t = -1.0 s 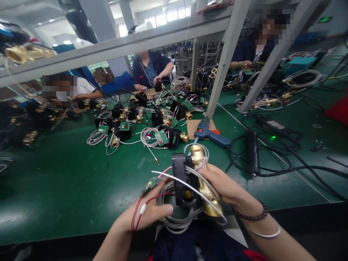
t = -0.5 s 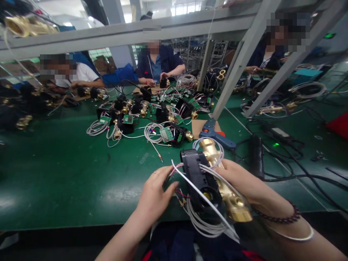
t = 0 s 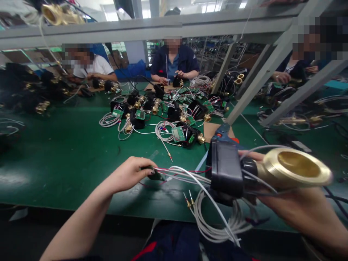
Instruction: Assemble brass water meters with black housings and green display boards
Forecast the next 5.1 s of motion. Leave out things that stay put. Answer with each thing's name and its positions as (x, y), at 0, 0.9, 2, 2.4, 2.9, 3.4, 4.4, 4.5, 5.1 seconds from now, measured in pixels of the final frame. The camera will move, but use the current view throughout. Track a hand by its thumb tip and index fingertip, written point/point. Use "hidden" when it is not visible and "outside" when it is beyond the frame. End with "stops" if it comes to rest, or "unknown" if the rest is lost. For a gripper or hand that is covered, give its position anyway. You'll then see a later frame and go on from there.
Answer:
brass water meter with black housing, wired board and cables: (245, 170) (154, 185) (158, 189) (162, 184) (156, 189) (154, 193) stops
left hand: (153, 169)/(158, 171) (153, 155)/(161, 154) (162, 233)/(170, 230) (122, 209)/(127, 202) (132, 183)/(138, 175) (132, 190)/(132, 191) (130, 203)/(126, 201) (132, 211)/(127, 199) (136, 209)/(134, 201)
right hand: (244, 182)/(235, 159) (155, 185)/(151, 183) (196, 186)/(182, 172) (163, 181)/(165, 179) (160, 189)/(161, 185) (158, 193)/(158, 189) stops

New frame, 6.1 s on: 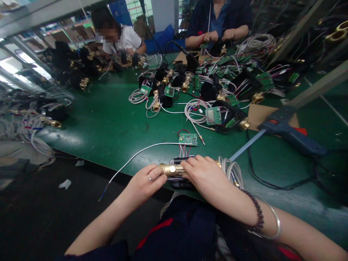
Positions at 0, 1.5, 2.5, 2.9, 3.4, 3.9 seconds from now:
brass water meter with black housing, wired board and cables: (184, 172) (194, 168) (191, 166) (189, 181) (183, 167) (187, 167)
left hand: (162, 178)/(166, 180) (189, 164)/(180, 160) (163, 143)/(163, 138) (180, 149)/(180, 136) (179, 138)/(180, 131) (157, 156)/(161, 150)
right hand: (185, 172)/(185, 169) (204, 168)/(198, 164) (201, 170)/(195, 167) (191, 188)/(188, 182) (182, 172)/(180, 167) (206, 189)/(197, 182)

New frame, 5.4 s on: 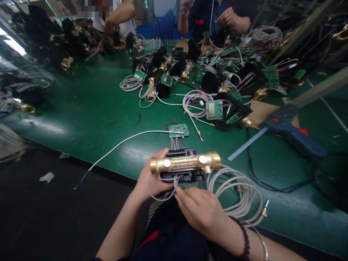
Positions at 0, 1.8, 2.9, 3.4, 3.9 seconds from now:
brass water meter with black housing, wired board and cables: (184, 165) (184, 164) hidden hidden (198, 158)
right hand: (179, 197)/(177, 196) (192, 197)/(179, 190) (244, 175)/(245, 173) outside outside

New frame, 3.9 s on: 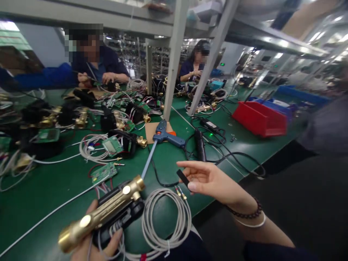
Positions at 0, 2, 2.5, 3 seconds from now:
small screw: hidden hidden (240, 138) (176, 185)
right hand: (188, 191)/(176, 166) (234, 136)/(236, 136) (237, 133)/(238, 133) (177, 180)/(177, 184)

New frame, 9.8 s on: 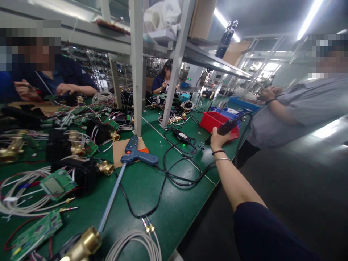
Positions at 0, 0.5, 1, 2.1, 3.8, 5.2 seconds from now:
black electric screwdriver: hidden (229, 131) (208, 200) outside hidden hidden

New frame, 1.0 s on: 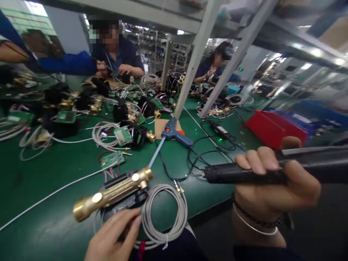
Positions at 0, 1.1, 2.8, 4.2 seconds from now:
brass water meter with black housing, wired board and cables: (117, 196) (117, 195) (124, 192) (123, 192)
black electric screwdriver: (272, 170) (160, 197) (103, 215) (111, 209)
left hand: (140, 223)/(141, 216) (127, 220)/(130, 218) (117, 211)/(119, 211) (115, 214)/(120, 215)
right hand: (287, 160)/(291, 142) (176, 193)/(180, 160) (92, 226)/(107, 181) (101, 212)/(119, 175)

